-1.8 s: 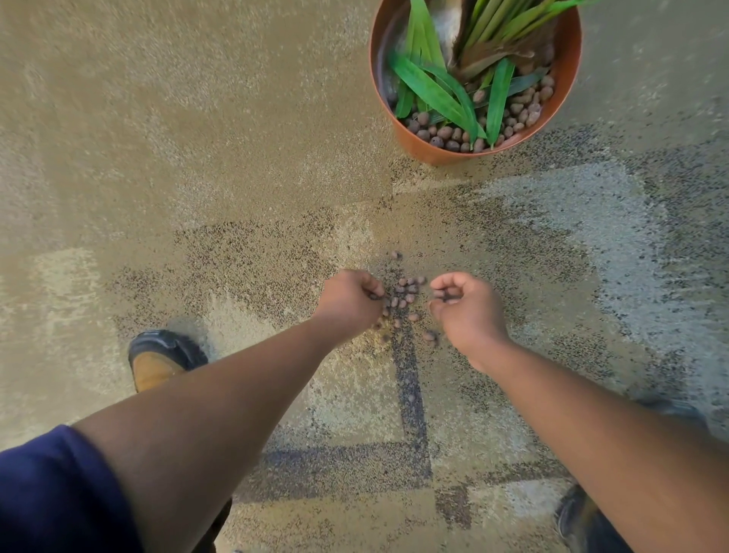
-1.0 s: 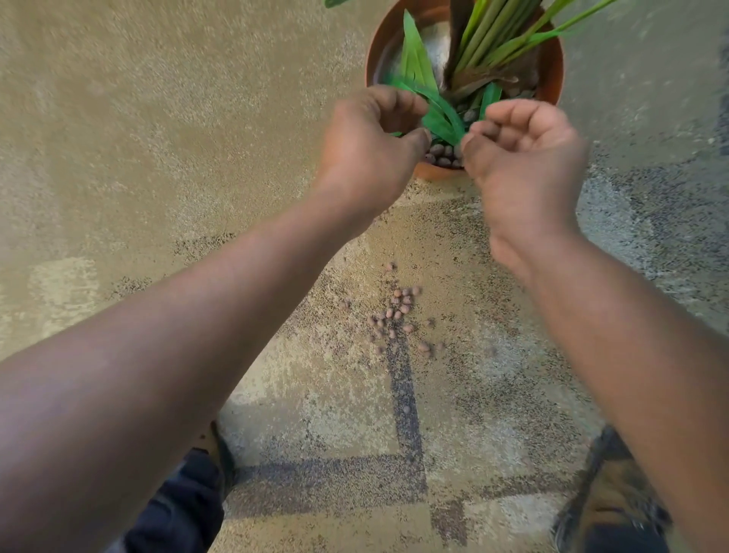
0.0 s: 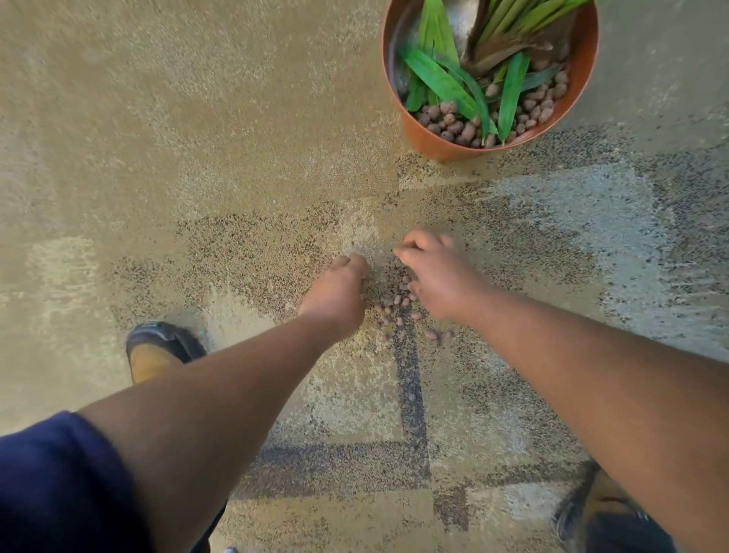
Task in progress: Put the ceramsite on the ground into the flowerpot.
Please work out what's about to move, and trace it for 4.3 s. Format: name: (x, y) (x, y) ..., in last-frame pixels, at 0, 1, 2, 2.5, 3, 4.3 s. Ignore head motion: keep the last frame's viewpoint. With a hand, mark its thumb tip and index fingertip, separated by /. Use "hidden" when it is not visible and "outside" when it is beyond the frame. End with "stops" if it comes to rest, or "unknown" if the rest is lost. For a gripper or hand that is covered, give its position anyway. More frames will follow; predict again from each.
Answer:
left hand: (351, 298)/(367, 286) (384, 316)/(392, 310) (397, 271)/(407, 273) (430, 99)/(429, 85) (394, 275)/(403, 254) (441, 169)/(440, 155)
right hand: (422, 279)/(399, 251) (417, 313)/(413, 305) (456, 214)/(469, 204) (499, 112)/(512, 86) (466, 273)/(452, 259) (491, 165)/(510, 140)

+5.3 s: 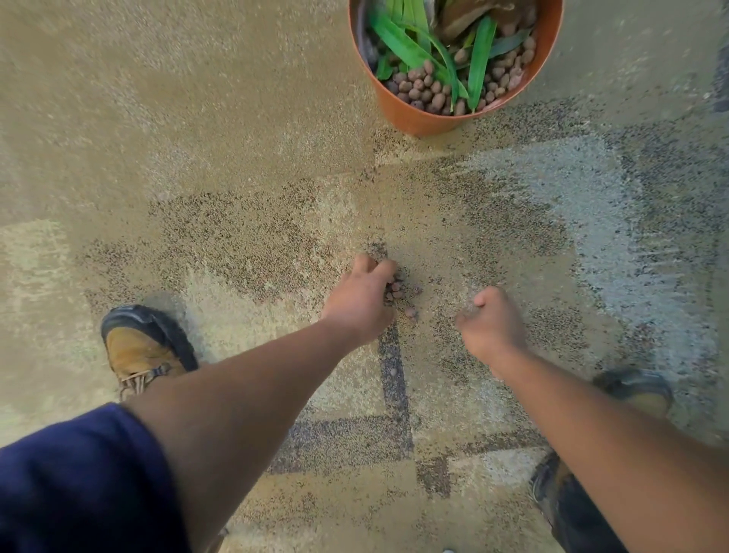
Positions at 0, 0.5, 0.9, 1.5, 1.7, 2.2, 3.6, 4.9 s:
left hand: (386, 312)/(396, 267) (372, 291)/(387, 292) (366, 293)/(382, 296) (394, 223)/(403, 220) (401, 128)/(414, 122) (403, 94)/(392, 43) (392, 316)/(398, 313) (397, 291)/(399, 265)
right hand: (461, 315)/(473, 306) (411, 310)/(405, 308) (412, 320)/(404, 311) (423, 250)/(424, 238) (457, 162)/(469, 142) (475, 70)/(487, 59) (412, 305)/(408, 303) (500, 248)/(495, 243)

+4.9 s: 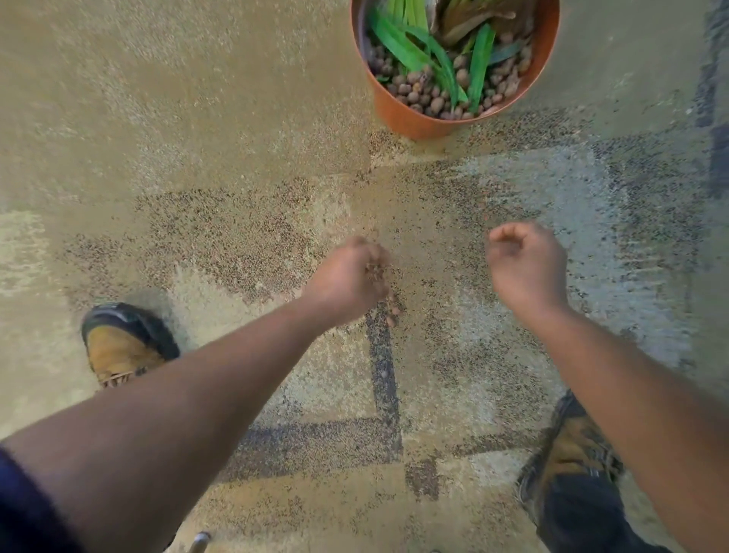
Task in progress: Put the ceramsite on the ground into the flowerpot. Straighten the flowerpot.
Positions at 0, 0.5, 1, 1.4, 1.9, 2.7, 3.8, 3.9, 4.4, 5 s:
brown clay pebbles: (392, 308) (397, 315) (368, 316) (331, 315) (334, 309) hidden hidden hidden hidden hidden
left hand: (390, 293)/(393, 267) (398, 323)/(401, 317) (356, 316)/(369, 319) (340, 317)/(343, 315) (338, 316)/(342, 317) (414, 81)/(404, 47) (332, 379)/(326, 294) (326, 378)/(305, 292) (369, 343)/(372, 357) (377, 201)/(363, 175)
right hand: (492, 252)/(488, 247) (424, 324)/(432, 302) (382, 336)/(394, 320) (391, 353)/(397, 359) (395, 366)/(385, 366) (471, 108)/(479, 85) (426, 347)/(489, 290) (424, 343)/(491, 294) (383, 356)/(374, 356) (432, 205)/(432, 177)

